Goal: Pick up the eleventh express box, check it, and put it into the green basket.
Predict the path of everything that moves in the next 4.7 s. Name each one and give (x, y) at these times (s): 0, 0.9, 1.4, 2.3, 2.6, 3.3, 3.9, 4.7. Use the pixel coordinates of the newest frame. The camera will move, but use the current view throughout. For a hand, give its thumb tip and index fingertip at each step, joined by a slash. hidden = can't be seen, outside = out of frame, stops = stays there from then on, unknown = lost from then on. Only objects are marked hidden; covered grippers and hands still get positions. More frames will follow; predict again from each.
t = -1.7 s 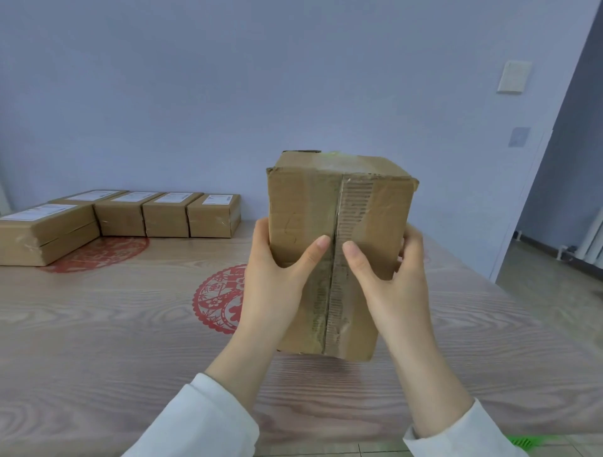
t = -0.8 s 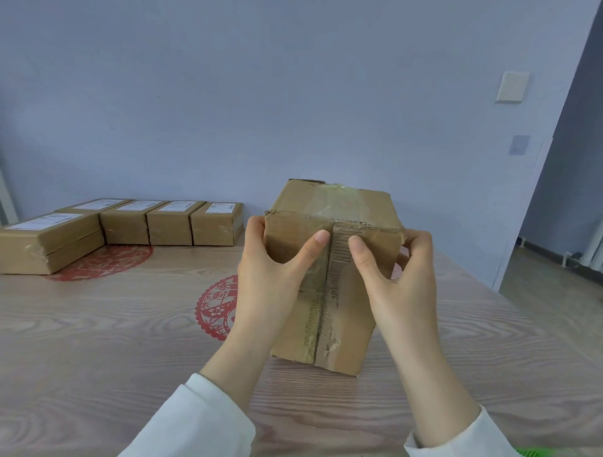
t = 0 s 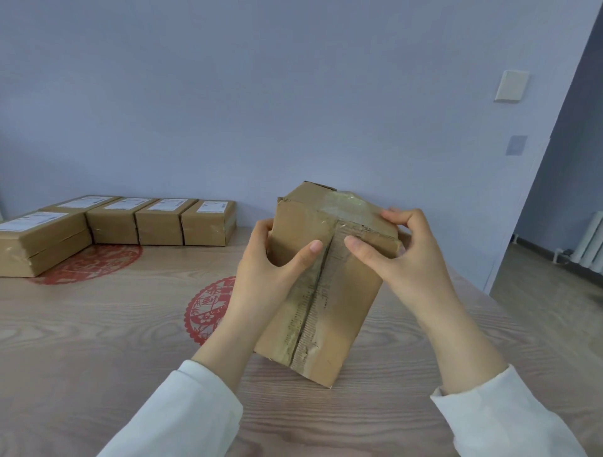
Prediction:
long cardboard box with clear tape: (326, 279) (332, 243) (324, 260) (322, 300) (322, 304) (322, 289) (323, 271) (319, 291)
left hand: (327, 243)/(296, 224) (281, 264)/(266, 244) (271, 266)/(256, 251) (259, 284)/(247, 279) (256, 295)/(252, 278) (238, 293)/(233, 289) (255, 242)/(247, 254) (259, 273)/(238, 274)
right hand: (341, 241)/(375, 214) (392, 228)/(397, 235) (382, 253)/(387, 276) (324, 281)/(343, 277) (325, 293)/(339, 279) (354, 281)/(387, 251) (380, 257)/(383, 272) (334, 262)/(345, 250)

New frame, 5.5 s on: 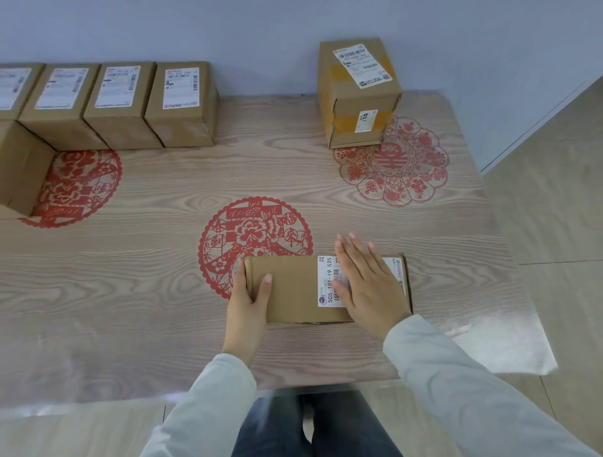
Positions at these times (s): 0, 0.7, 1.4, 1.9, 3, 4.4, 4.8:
long cardboard box with clear tape: (325, 288) (335, 291) (335, 292) (343, 279) outside (467, 208) (434, 219)
left hand: (269, 272)/(245, 254) (317, 324)/(256, 342) (400, 305)/(397, 315) (406, 305)/(395, 291) outside (468, 226)/(459, 220) (433, 234)/(428, 229)
right hand: (333, 268)/(342, 244) (405, 244)/(395, 221) (390, 262)/(391, 269) (404, 262)/(399, 263) outside (484, 226)/(482, 230) (447, 234)/(448, 236)

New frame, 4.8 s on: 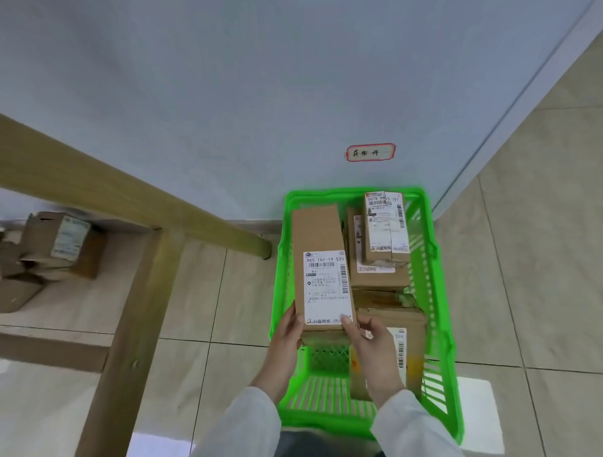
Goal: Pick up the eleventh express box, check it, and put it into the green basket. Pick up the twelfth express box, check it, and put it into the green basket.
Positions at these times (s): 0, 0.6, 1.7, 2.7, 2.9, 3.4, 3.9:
long cardboard box with clear tape: (322, 273) (322, 256) (307, 253) (307, 253) (307, 253) hidden hidden
left hand: (305, 313)/(304, 296) (299, 291)/(301, 277) (311, 377)/(297, 348) unknown
right hand: (342, 318)/(347, 320) (331, 297)/(339, 295) (394, 408)/(416, 384) unknown

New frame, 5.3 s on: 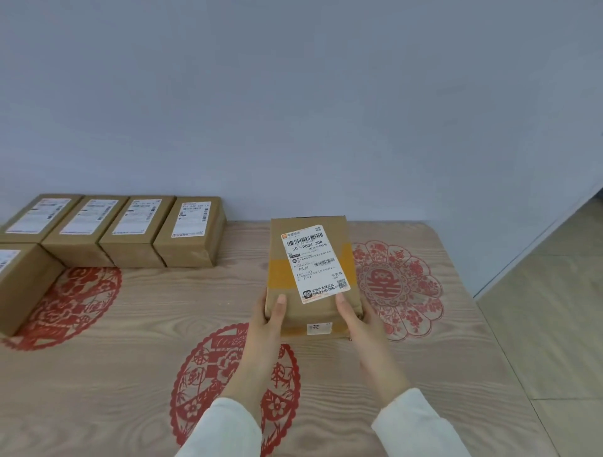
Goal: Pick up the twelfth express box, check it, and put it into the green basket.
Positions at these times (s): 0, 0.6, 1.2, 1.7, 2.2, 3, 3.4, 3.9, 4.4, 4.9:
cardboard box with yellow tape: (312, 273) (316, 265) (317, 284) (310, 321) (301, 340) (302, 356) (295, 367) (300, 369) (314, 376) (319, 380)
left hand: (285, 294)/(281, 282) (287, 316)/(280, 296) (283, 371)/(275, 341) outside/(254, 399) outside/(234, 430) outside/(238, 455) outside outside outside outside
right hand: (333, 295)/(340, 282) (331, 322)/(338, 298) (327, 381)/(340, 344) outside/(338, 402) outside/(330, 434) outside outside outside outside outside

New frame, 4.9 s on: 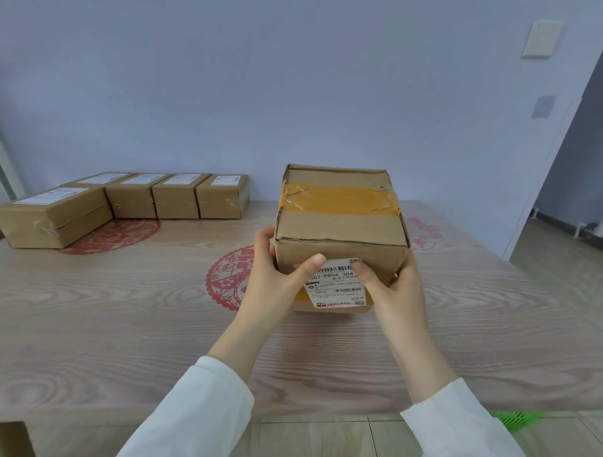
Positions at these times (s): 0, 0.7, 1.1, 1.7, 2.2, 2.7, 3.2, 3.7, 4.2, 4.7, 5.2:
left hand: (323, 256)/(295, 232) (310, 255)/(291, 234) (319, 264)/(289, 232) (314, 265)/(279, 233) (311, 262)/(291, 255) (307, 263)/(294, 259) (307, 266)/(283, 234) (311, 265)/(285, 232) (314, 265)/(293, 242) (316, 266)/(293, 234) (311, 257)/(291, 230)
right hand: (347, 263)/(372, 251) (357, 263)/(366, 246) (356, 270)/(369, 253) (360, 268)/(368, 269) (357, 269)/(371, 251) (361, 281)/(370, 254) (356, 274)/(361, 260) (357, 275)/(365, 256) (358, 271)/(370, 252) (357, 266)/(371, 242) (355, 267)/(369, 240)

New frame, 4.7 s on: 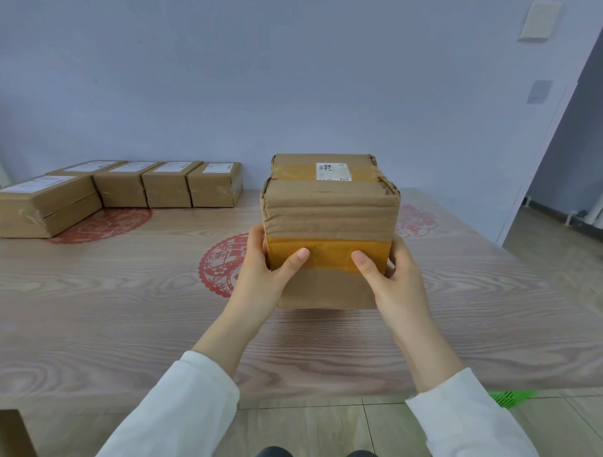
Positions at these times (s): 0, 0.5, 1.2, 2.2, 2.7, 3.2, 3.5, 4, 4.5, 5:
cardboard box with yellow tape: (330, 230) (326, 225) (331, 216) (329, 229) (333, 224) (326, 224) (326, 227) (341, 221) (325, 221) (326, 229)
left hand: (309, 250)/(286, 219) (304, 240)/(284, 215) (298, 243)/(290, 222) (308, 248)/(285, 217) (308, 245)/(282, 225) (311, 226)/(278, 219) (308, 229)/(280, 221) (306, 239)/(252, 204) (317, 263)/(286, 218) (313, 267)/(275, 210)
right hand: (351, 250)/(365, 226) (349, 251)/(363, 224) (361, 252)/(366, 239) (359, 246)/(369, 234) (357, 247)/(369, 229) (359, 253)/(369, 241) (355, 254)/(399, 196) (377, 241)/(413, 206) (356, 262)/(383, 232) (345, 263)/(372, 232)

